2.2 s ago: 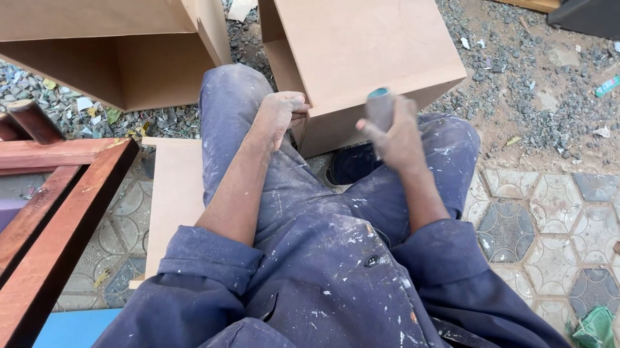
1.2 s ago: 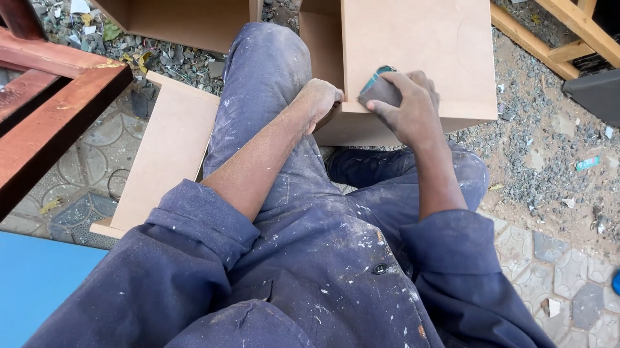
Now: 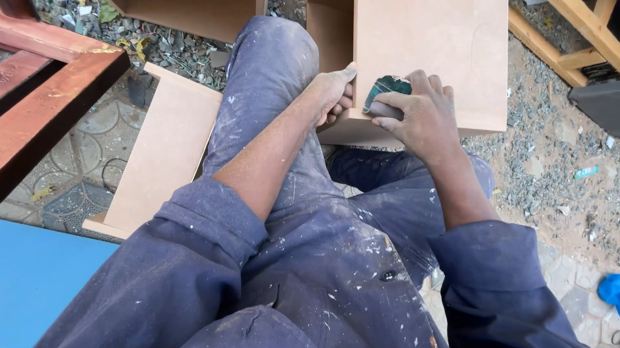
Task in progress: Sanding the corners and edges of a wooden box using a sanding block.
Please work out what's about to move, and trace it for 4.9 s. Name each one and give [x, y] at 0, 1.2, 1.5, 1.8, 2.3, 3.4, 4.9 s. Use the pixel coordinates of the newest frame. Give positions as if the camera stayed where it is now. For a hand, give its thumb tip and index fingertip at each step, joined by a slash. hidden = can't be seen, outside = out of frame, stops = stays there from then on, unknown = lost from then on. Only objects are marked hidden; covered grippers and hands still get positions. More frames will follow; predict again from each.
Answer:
gray and teal sandpaper block: [387, 98] [376, 87] [364, 87] [380, 94] [391, 102] [428, 156] [427, 161]
tan open-sided wooden box: [418, 66] [415, 61] [416, 63] [415, 59] [413, 64] [443, 84] [438, 82]
left hand: [350, 63]/[356, 97] [345, 68]/[354, 100] [337, 51]/[354, 91] [333, 48]/[357, 101] [332, 48]/[356, 102] [357, 145]/[366, 141] [361, 118]/[357, 127]
right hand: [375, 120]/[377, 101] [359, 105]/[369, 83] [353, 104]/[360, 85] [362, 109]/[371, 91] [369, 114]/[381, 99] [421, 142]/[436, 130] [423, 147]/[434, 139]

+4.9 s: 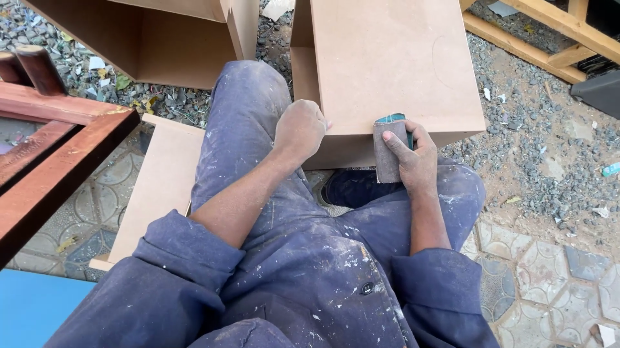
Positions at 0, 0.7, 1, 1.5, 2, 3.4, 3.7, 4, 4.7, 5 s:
gray and teal sandpaper block: [390, 148] [394, 150] [397, 149] [397, 150] [398, 150] [402, 147] [368, 145] [355, 146] [338, 126] [337, 119]
tan open-sided wooden box: [386, 72] [387, 76] [387, 76] [387, 75] [388, 76] [382, 75] [377, 71] [376, 69] [371, 74] [372, 74]
left hand: [323, 121]/[321, 129] [334, 129]/[327, 116] [330, 121]/[325, 119] [330, 118]/[329, 117] [347, 157]/[342, 122] [333, 128]/[328, 129] [332, 125]/[326, 127] [324, 122]/[321, 130] [321, 123]/[321, 126] [322, 127]/[322, 127]
right hand: [381, 135]/[394, 126] [386, 136]/[399, 127] [389, 136]/[401, 126] [389, 136]/[402, 126] [389, 138]/[403, 126] [396, 130]/[413, 126] [356, 130]/[383, 124] [344, 133]/[373, 125] [325, 115]/[356, 108] [327, 107]/[357, 98]

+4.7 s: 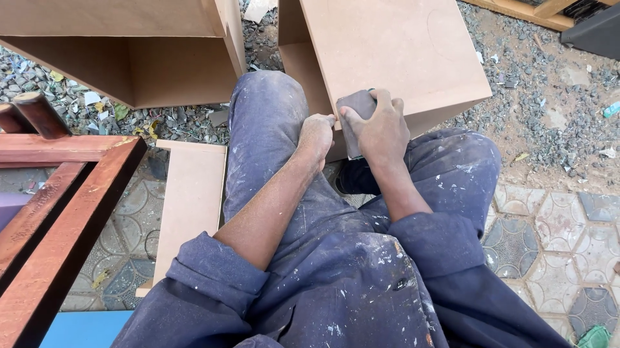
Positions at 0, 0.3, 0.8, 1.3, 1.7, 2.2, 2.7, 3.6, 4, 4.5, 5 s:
gray and teal sandpaper block: [356, 118] [353, 112] [363, 107] [345, 130] [403, 119] [365, 127] [348, 135] [371, 163] [375, 154] [393, 128] [408, 111]
tan open-sided wooden box: [378, 60] [379, 60] [384, 68] [386, 72] [386, 70] [388, 72] [384, 67] [386, 68] [403, 67] [416, 57] [410, 39]
left hand: [335, 117]/[334, 120] [337, 121]/[336, 121] [332, 111]/[337, 117] [322, 110]/[328, 117] [351, 122]/[341, 119] [339, 129]/[340, 121] [318, 82]/[326, 105] [348, 126]/[339, 115] [345, 107]/[350, 111] [378, 108]/[375, 116] [394, 99]/[391, 124]
right hand: [341, 110]/[370, 97] [342, 101]/[370, 88] [352, 97]/[381, 85] [331, 135]/[360, 113] [402, 107]/[425, 107] [359, 117]/[386, 108] [335, 133]/[362, 108] [359, 161]/[382, 140] [357, 149]/[382, 131] [404, 118]/[419, 119] [412, 99]/[438, 101]

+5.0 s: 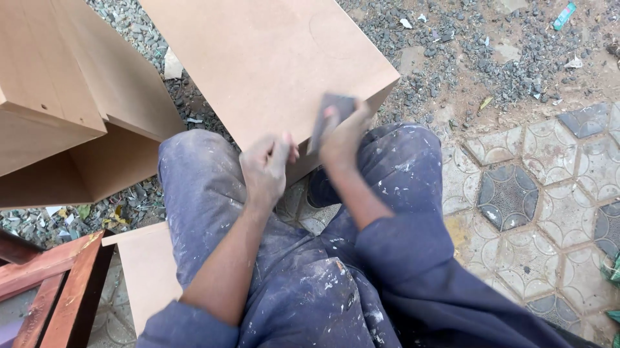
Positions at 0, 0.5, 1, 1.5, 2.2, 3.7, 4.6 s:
gray and teal sandpaper block: [330, 120] [384, 91] [375, 92] [381, 92] [378, 96] [382, 92] [321, 135]
left hand: [287, 134]/[297, 156] [284, 111]/[295, 129] [293, 116]/[299, 131] [292, 113]/[302, 131] [281, 110]/[291, 128] [247, 136]/[242, 126] [227, 135]/[234, 135]
right hand: [329, 107]/[355, 98] [378, 77]/[407, 67] [373, 84]/[395, 68] [388, 112]/[394, 82] [385, 123]/[386, 94] [380, 122]/[386, 85] [327, 170]/[320, 130]

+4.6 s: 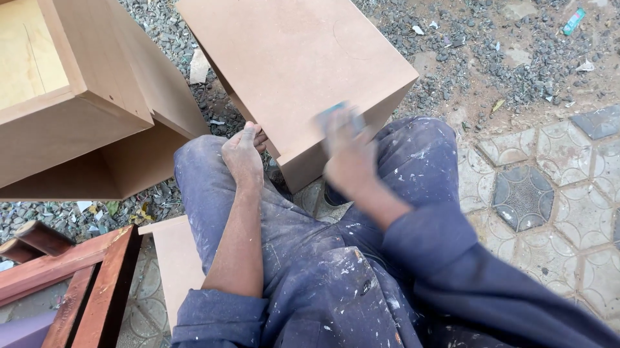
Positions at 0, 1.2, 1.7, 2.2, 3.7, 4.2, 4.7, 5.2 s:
gray and teal sandpaper block: [337, 124] [400, 70] [397, 77] [368, 111] [403, 78] [282, 175] [347, 123] [366, 118]
tan open-sided wooden box: [296, 73] [289, 64] [285, 66] [302, 67] [295, 71] [302, 62] [300, 74] [305, 80]
left hand: [251, 124]/[256, 125] [369, 130]/[377, 106] [358, 138]/[362, 115] [317, 144]/[323, 140] [290, 143]/[291, 135] [249, 121]/[248, 118] [306, 151]/[263, 124] [268, 140]/[269, 132]
right hand: [343, 157]/[336, 119] [386, 86]/[418, 59] [392, 105]/[419, 64] [374, 135]/[365, 105] [408, 98]/[417, 67] [294, 199]/[278, 164] [335, 146]/[356, 104] [344, 134]/[384, 106]

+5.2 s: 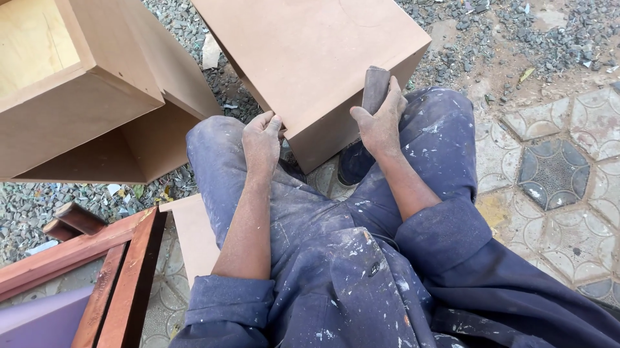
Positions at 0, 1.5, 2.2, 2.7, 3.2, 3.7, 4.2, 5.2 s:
gray and teal sandpaper block: [375, 92] [370, 79] [299, 153] [390, 78] [368, 94] [309, 156] [327, 129] [424, 67]
tan open-sided wooden box: [310, 56] [309, 49] [307, 46] [308, 45] [311, 51] [306, 49] [311, 46] [353, 29]
left hand: [275, 120]/[276, 112] [312, 114]/[308, 104] [262, 100]/[272, 103] [306, 111]/[309, 114] [252, 99]/[263, 100] [299, 132]/[301, 126] [293, 109]/[294, 113] [326, 29]/[322, 31]
right hand: [352, 110]/[394, 78] [351, 79]/[394, 65] [294, 181]/[306, 129] [379, 100]/[398, 51] [357, 117]/[376, 71] [320, 183]/[297, 132] [311, 152]/[330, 97] [409, 100]/[426, 38]

